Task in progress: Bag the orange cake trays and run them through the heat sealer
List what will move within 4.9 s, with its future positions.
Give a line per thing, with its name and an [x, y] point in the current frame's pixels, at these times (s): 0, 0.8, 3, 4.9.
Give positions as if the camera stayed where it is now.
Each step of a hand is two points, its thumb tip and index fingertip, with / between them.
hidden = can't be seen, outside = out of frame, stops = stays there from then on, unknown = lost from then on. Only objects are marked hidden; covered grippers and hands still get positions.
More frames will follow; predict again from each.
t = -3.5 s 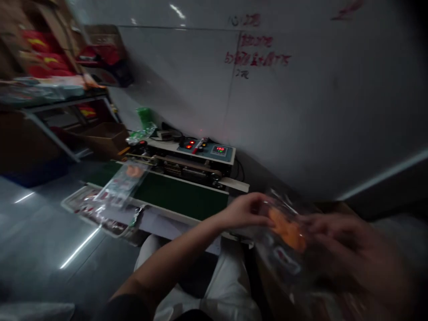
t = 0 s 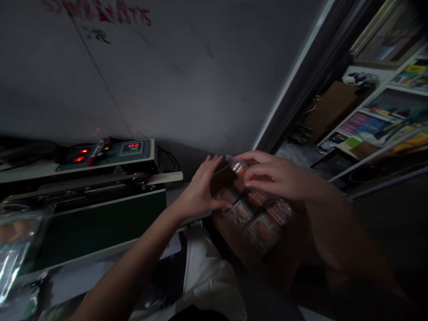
bagged orange cake tray: [235, 171] [155, 227] [84, 236] hidden
bagged orange cake tray: hidden hidden [264, 214] [138, 221]
left hand: [228, 206]/[220, 163] [149, 197]/[154, 198] [197, 219]/[195, 203] [149, 189]/[147, 191]
right hand: [248, 184]/[248, 189] [180, 194]/[189, 176] [272, 208]/[273, 210] unknown

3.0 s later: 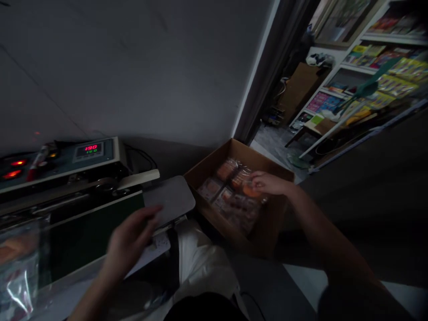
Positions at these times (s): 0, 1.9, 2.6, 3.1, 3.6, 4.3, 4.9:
bagged orange cake tray: [242, 198] [96, 237] outside outside outside outside hidden
bagged orange cake tray: hidden hidden hidden hidden [238, 181] hidden [44, 257]
left hand: [176, 217]/[173, 200] [122, 194]/[120, 197] [54, 224]/[53, 227] unknown

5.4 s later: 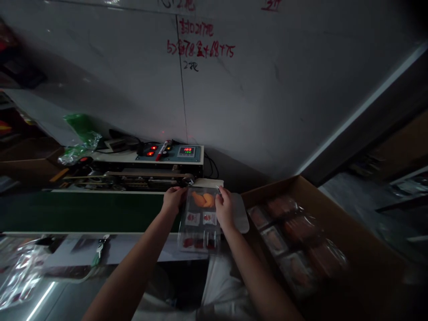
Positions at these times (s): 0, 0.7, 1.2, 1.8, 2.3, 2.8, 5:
bagged orange cake tray: [200, 218] [158, 218] [66, 209] [66, 209] [66, 209] [66, 209] hidden
bagged orange cake tray: hidden hidden hidden [309, 221] [218, 216] [213, 225] [160, 203]
left hand: [188, 187]/[180, 190] [158, 189]/[152, 194] unknown

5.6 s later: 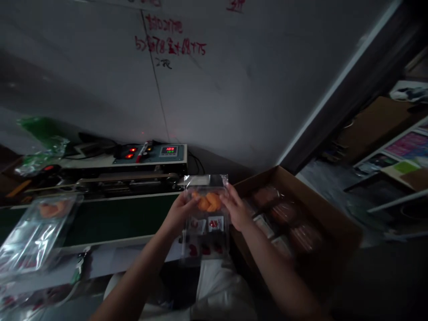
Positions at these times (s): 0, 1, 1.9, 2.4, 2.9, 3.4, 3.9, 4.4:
bagged orange cake tray: [206, 221] [188, 213] [158, 217] [173, 201] stops
bagged orange cake tray: hidden hidden hidden [282, 202] [302, 185] [212, 210] [195, 218] [197, 226]
left hand: [201, 197]/[199, 192] [186, 187]/[183, 190] [162, 188]/[162, 191] unknown
right hand: [225, 190]/[225, 177] [211, 193]/[212, 183] [189, 192]/[193, 184] [268, 204]/[270, 202] [301, 187]/[297, 188] [237, 170]/[233, 165] [209, 194]/[208, 184] [218, 185]/[215, 169]

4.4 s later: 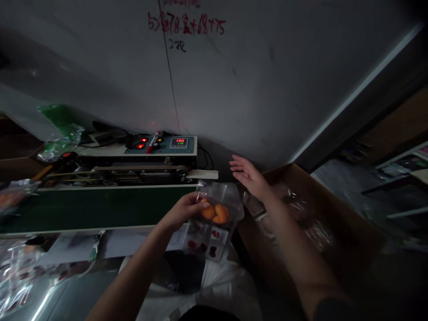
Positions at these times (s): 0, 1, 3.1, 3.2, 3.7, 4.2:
bagged orange cake tray: [211, 225] [209, 215] [162, 196] stops
bagged orange cake tray: hidden hidden [320, 191] [333, 180] [225, 210] [210, 213]
left hand: [210, 205]/[209, 202] [194, 184]/[193, 187] [213, 209]/[207, 201] [234, 206]/[227, 189] [219, 192]/[214, 186] [194, 183]/[191, 185]
right hand: [229, 180]/[226, 164] [219, 189]/[218, 179] [311, 195]/[310, 197] [321, 186]/[321, 190] [249, 174]/[249, 163] [219, 189]/[221, 177]

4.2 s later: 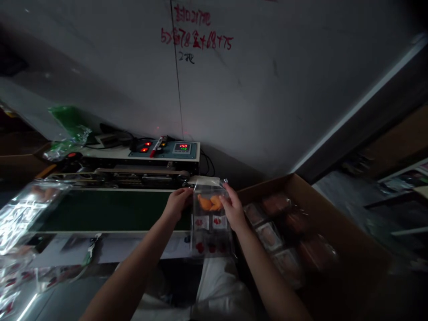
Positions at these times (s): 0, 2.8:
bagged orange cake tray: [211, 220] [7, 261]
left hand: [196, 189]/[192, 191] [180, 303]/[173, 241]

